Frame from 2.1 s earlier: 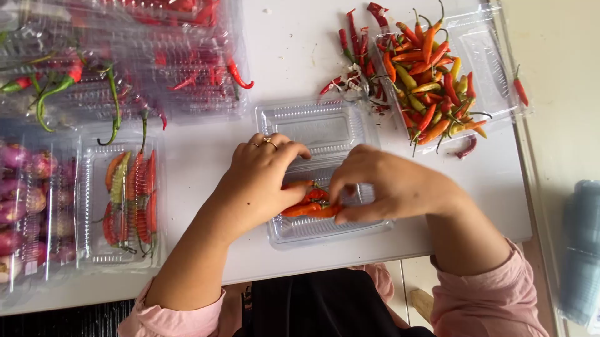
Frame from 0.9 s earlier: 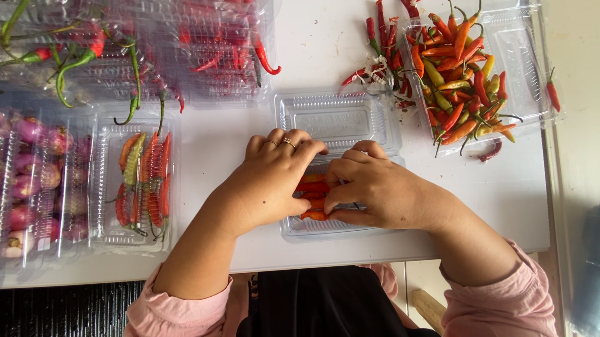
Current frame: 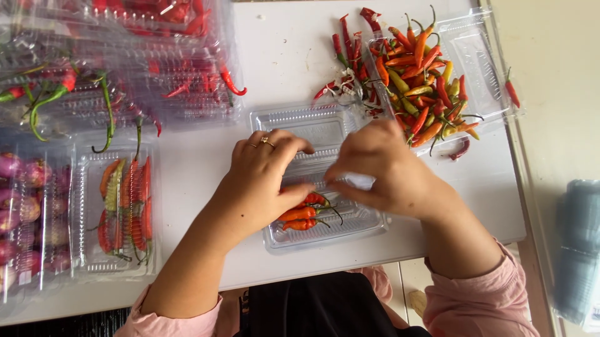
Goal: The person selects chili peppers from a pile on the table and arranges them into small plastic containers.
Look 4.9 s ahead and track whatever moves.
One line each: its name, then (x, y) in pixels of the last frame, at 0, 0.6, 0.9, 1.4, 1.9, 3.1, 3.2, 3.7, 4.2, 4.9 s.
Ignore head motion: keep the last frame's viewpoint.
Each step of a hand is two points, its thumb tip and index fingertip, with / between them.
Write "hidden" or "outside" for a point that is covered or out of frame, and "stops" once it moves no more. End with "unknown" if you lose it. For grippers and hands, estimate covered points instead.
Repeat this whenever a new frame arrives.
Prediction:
slim red chili: hidden hidden hidden (334, 182) (319, 187) hidden hidden (326, 184) stops
left hand: (307, 190)/(311, 151) (321, 178)/(323, 167) (317, 178)/(320, 160) (307, 176)/(311, 161) (308, 174)/(310, 161) (319, 186)/(329, 190) (320, 186)/(331, 188) (328, 182)/(335, 179) (315, 179)/(335, 161) (313, 185)/(323, 172)
right hand: (328, 185)/(330, 176) (419, 114)/(435, 134) (421, 116)/(433, 115) (335, 186)/(332, 177) (323, 183)/(326, 180) (431, 101)/(429, 87) (427, 102)/(422, 88) (426, 88)/(424, 85) (356, 182)/(350, 182) (339, 205)/(339, 194)

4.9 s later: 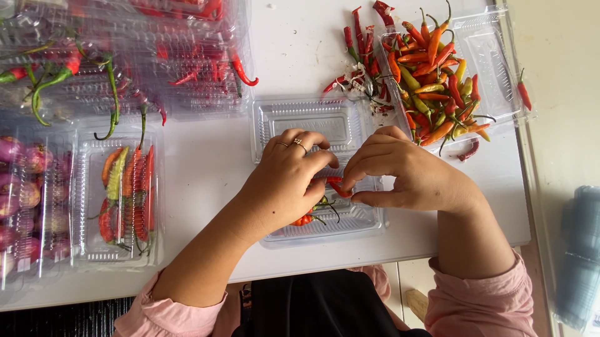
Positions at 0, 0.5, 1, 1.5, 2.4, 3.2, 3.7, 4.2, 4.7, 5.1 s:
left hand: (319, 180)/(329, 167) (321, 180)/(328, 168) (325, 180)/(328, 166) (330, 180)/(328, 164) (403, 133)/(408, 130) (366, 148)/(379, 139) (330, 147)/(341, 144) (321, 144)/(332, 140) (318, 146)/(319, 153) (323, 157)/(325, 153)
right hand: (347, 202)/(347, 191) (350, 201)/(351, 186) (340, 199)/(349, 180) (331, 195)/(346, 182) (448, 102)/(453, 83) (450, 99)/(468, 104) (453, 92)/(446, 72) (483, 87)/(465, 80) (467, 88)/(453, 74) (428, 98)/(426, 85)

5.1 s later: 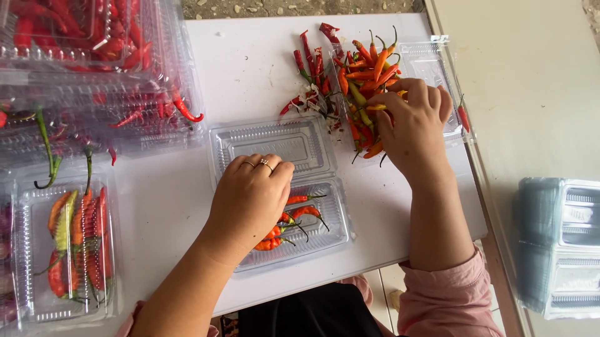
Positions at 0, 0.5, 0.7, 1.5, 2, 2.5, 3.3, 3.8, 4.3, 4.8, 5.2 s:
small yellow chili: hidden (307, 215) (293, 215) (300, 213) (303, 208) (305, 205) (310, 203) stops
long yellow-green chili: hidden hidden hidden hidden hidden hidden (371, 111) (392, 85) (376, 93) (320, 212) (308, 221)
left hand: (285, 177)/(287, 172) (286, 210)/(294, 174) (286, 211)/(293, 171) (290, 208)/(291, 172) (287, 200)/(291, 170) (290, 200)/(291, 171) (307, 206)/(307, 203) (309, 204)/(305, 203) (306, 200)/(302, 197) (301, 198)/(288, 188) (287, 220)/(294, 186)
right hand: (377, 111)/(374, 100) (313, 222)/(308, 209) (292, 223)/(298, 211) (297, 203)/(305, 192) (307, 229)/(308, 214) (298, 214)/(307, 208) (387, 118)/(393, 117) (413, 99)/(413, 113) (398, 112)/(395, 122) (339, 215)/(351, 215) (327, 230)/(335, 227)

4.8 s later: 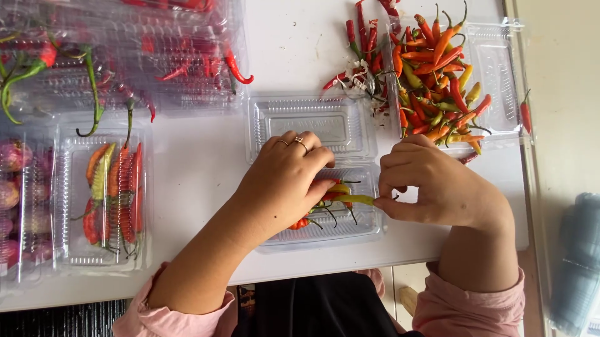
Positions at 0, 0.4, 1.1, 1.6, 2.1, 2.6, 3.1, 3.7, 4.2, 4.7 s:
long yellow-green chili: (354, 198) (340, 206) stops
left hand: (334, 181)/(323, 169) (316, 202)/(329, 168) (313, 203)/(330, 167) (341, 212)/(340, 200) (337, 185)/(338, 176) (339, 187)/(339, 177) (335, 183)/(339, 175) (333, 181)/(338, 175) (333, 180)/(337, 175) (331, 182)/(333, 169)
right hand: (375, 205)/(388, 206) (360, 218)/(369, 216) (353, 215)/(355, 208) (351, 208)/(359, 203) (484, 101)/(467, 91) (456, 123)/(433, 109) (445, 124)/(440, 115) (445, 133)/(437, 114) (443, 126)/(443, 114) (407, 176)/(404, 170)

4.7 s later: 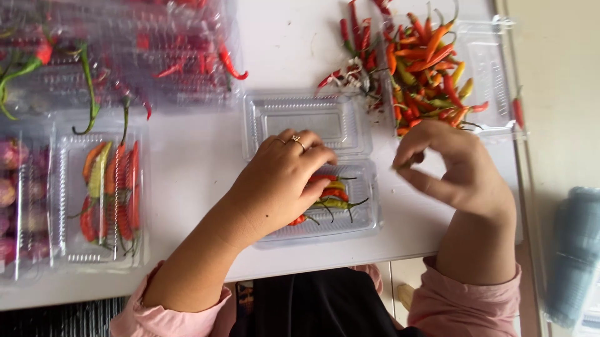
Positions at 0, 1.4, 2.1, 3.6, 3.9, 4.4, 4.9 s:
small olive-green chili: (409, 162) (320, 223) stops
short light-green chili: hidden hidden hidden (351, 220) (341, 217) (322, 234) (322, 234)
left hand: (328, 178)/(329, 165) (319, 170)/(330, 162) (320, 173)/(328, 170) (318, 213)/(334, 170) (323, 210)/(333, 167) (318, 206)/(333, 170) (322, 208)/(327, 179)
right hand: (402, 170)/(398, 165) (452, 112)/(445, 105) (447, 110)/(444, 96) (372, 222)/(370, 219) (360, 220)/(364, 215) (354, 222)/(350, 214) (354, 221)/(349, 209)

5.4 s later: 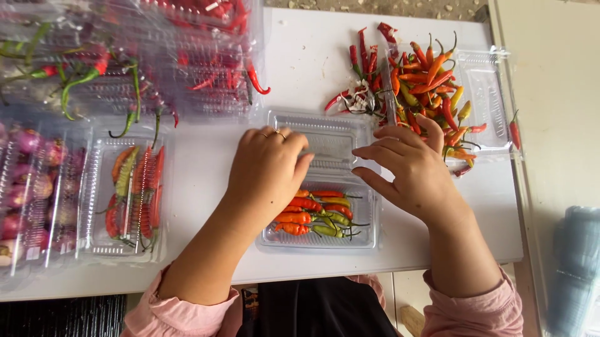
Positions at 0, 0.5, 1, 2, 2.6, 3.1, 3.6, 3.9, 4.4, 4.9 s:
clear clamshell container being packed: (319, 178) (318, 182) (318, 185) stops
left hand: (310, 156)/(301, 154) (307, 167)/(300, 162) (300, 144)/(301, 124) (294, 126)/(296, 121) (291, 121)/(296, 120) (288, 121)/(294, 119) (288, 122)/(296, 122) (288, 123)/(294, 126) (290, 124)/(296, 126) (295, 125)/(297, 125)
right hand: (356, 167)/(356, 155) (335, 129)/(335, 100) (332, 131)/(331, 121) (327, 131)/(333, 116) (333, 124)/(338, 117) (336, 123)/(340, 114) (334, 128)/(339, 115) (335, 129)/(339, 120) (338, 131)/(343, 123) (351, 142)/(357, 116)

